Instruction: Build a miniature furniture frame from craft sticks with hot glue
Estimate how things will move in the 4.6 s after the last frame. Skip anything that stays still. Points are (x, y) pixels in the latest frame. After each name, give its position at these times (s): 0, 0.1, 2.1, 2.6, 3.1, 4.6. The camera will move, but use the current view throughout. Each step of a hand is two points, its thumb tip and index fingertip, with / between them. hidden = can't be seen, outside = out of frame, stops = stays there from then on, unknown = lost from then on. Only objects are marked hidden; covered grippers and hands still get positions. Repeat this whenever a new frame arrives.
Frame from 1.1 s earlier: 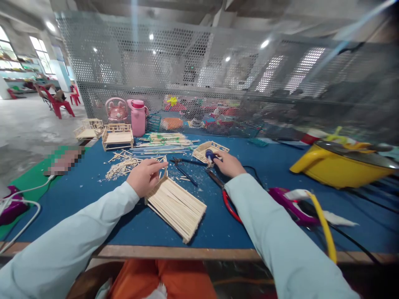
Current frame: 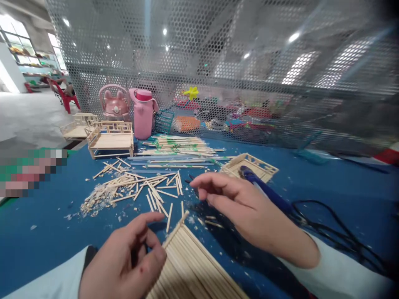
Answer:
slatted craft stick frame: (190, 272) (191, 273) (190, 268) (183, 267) (177, 267) outside
short wooden stick: (184, 218) (184, 218) (184, 218) (184, 218) (184, 218) (232, 218)
left hand: (166, 246)/(166, 220) (166, 245)/(166, 223) (170, 253)/(159, 217) unknown
right hand: (206, 193)/(189, 190) (204, 198)/(189, 193) (208, 220)/(205, 204) unknown

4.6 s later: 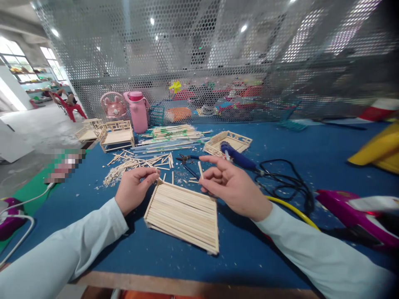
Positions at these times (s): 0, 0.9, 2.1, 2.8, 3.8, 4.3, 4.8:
short wooden stick: (201, 170) hidden (160, 174) stops
left hand: (158, 174)/(160, 174) (158, 173)/(161, 173) (153, 187)/(161, 181) (136, 152)/(139, 162) (116, 151)/(107, 140) (138, 163)/(145, 163) (136, 170)/(146, 160)
right hand: (200, 178)/(197, 162) (173, 175)/(168, 173) (157, 169)/(155, 173) (155, 171)/(154, 175) (157, 170)/(156, 174) (157, 170)/(155, 174) (157, 169)/(155, 156)

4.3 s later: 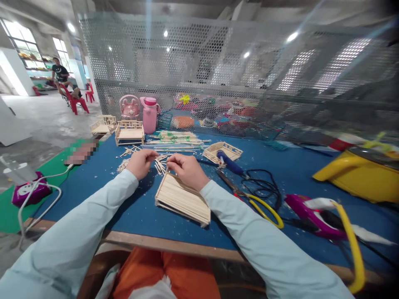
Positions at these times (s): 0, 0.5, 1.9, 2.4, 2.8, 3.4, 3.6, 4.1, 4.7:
slatted craft stick frame: (183, 199) (183, 199) (170, 204) (167, 205) stops
short wooden stick: (167, 167) (170, 166) (170, 166) (194, 175) (191, 174) stops
left hand: (151, 156)/(156, 158) (148, 162)/(157, 155) (163, 176)/(163, 178) (169, 174)/(168, 178) stops
right hand: (168, 163)/(166, 167) (169, 162)/(167, 152) (202, 208)/(205, 205) (192, 176)/(190, 177) (189, 173)/(189, 178) (188, 172)/(190, 179) (187, 172)/(190, 179) (193, 174)/(189, 172) (188, 174)/(191, 180)

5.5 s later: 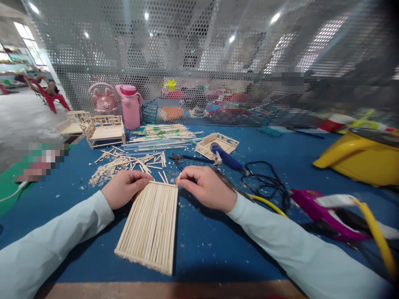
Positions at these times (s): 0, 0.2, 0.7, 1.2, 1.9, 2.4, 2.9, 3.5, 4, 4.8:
slatted craft stick frame: (150, 225) (150, 225) (151, 224) (149, 224) (148, 223) (150, 221) (148, 215) (154, 191) (157, 190) (157, 190)
short wooden stick: (178, 179) (178, 179) (178, 180) (184, 182) (184, 182) (184, 182) (184, 182) (184, 182) (184, 182) (192, 190)
left hand: (151, 181)/(153, 183) (152, 181)/(153, 183) (152, 181)/(153, 183) (151, 181)/(152, 183) (151, 179)/(154, 181) (145, 173)/(145, 172) (145, 200)/(143, 186) (153, 175)/(158, 170) (143, 161)/(143, 156) (139, 173)/(138, 173)
right hand: (178, 181)/(181, 187) (178, 180)/(180, 186) (177, 181)/(180, 187) (197, 166)/(190, 161) (167, 221)/(159, 221) (176, 204)/(173, 211) (209, 153)/(209, 158) (200, 169)/(202, 167) (204, 164)/(202, 166) (192, 184)/(186, 183)

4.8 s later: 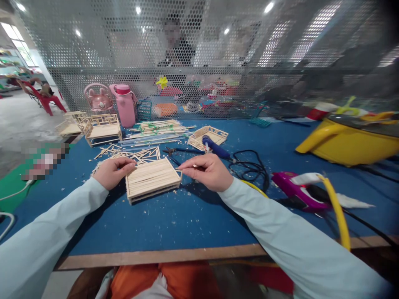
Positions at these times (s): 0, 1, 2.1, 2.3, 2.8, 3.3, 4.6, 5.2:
blue hot glue gun: (215, 149) (215, 149) (210, 144) (211, 144) (211, 144) (215, 136) (204, 164) (205, 165)
slatted craft stick frame: (153, 179) (149, 179) (141, 176) stops
short wooden stick: (181, 175) (192, 157) hidden hidden hidden hidden (175, 176) (175, 177)
left hand: (136, 165)/(136, 166) (134, 164)/(133, 168) (171, 171)/(173, 177) (171, 170)/(172, 177) (173, 174)/(175, 178) stops
right hand: (182, 170)/(177, 170) (193, 157)/(191, 161) (211, 151)/(210, 144) (211, 152)/(210, 144) (212, 150)/(212, 148) (211, 140)/(212, 139) (208, 170)/(211, 179) (209, 172)/(216, 181)

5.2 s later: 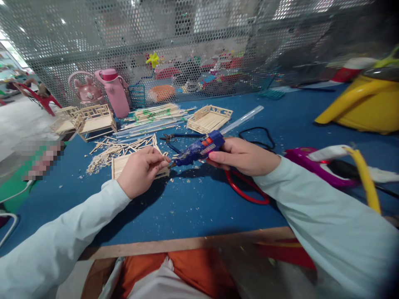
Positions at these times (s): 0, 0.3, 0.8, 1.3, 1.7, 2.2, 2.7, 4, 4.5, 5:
blue hot glue gun: (203, 149) (207, 144) (222, 117) (212, 129) stops
slatted craft stick frame: (130, 168) (130, 168) (130, 168) (130, 168) (130, 168) (142, 168) stops
short wooden stick: (170, 164) (170, 160) (171, 159) (171, 159) (163, 157) (167, 163) (167, 165) (168, 161) stops
left hand: (167, 161)/(169, 167) (166, 161)/(170, 165) (167, 161)/(171, 167) (168, 162)/(171, 168) (153, 154)/(158, 154) (125, 156)/(127, 155) stops
right hand: (206, 155)/(216, 165) (209, 151)/(218, 160) (225, 122)/(223, 114) (179, 141)/(170, 135) (166, 158)/(162, 158) (167, 161)/(167, 165) (167, 161)/(171, 167) (193, 131)/(183, 128) (182, 147)/(175, 145) (168, 157)/(162, 156)

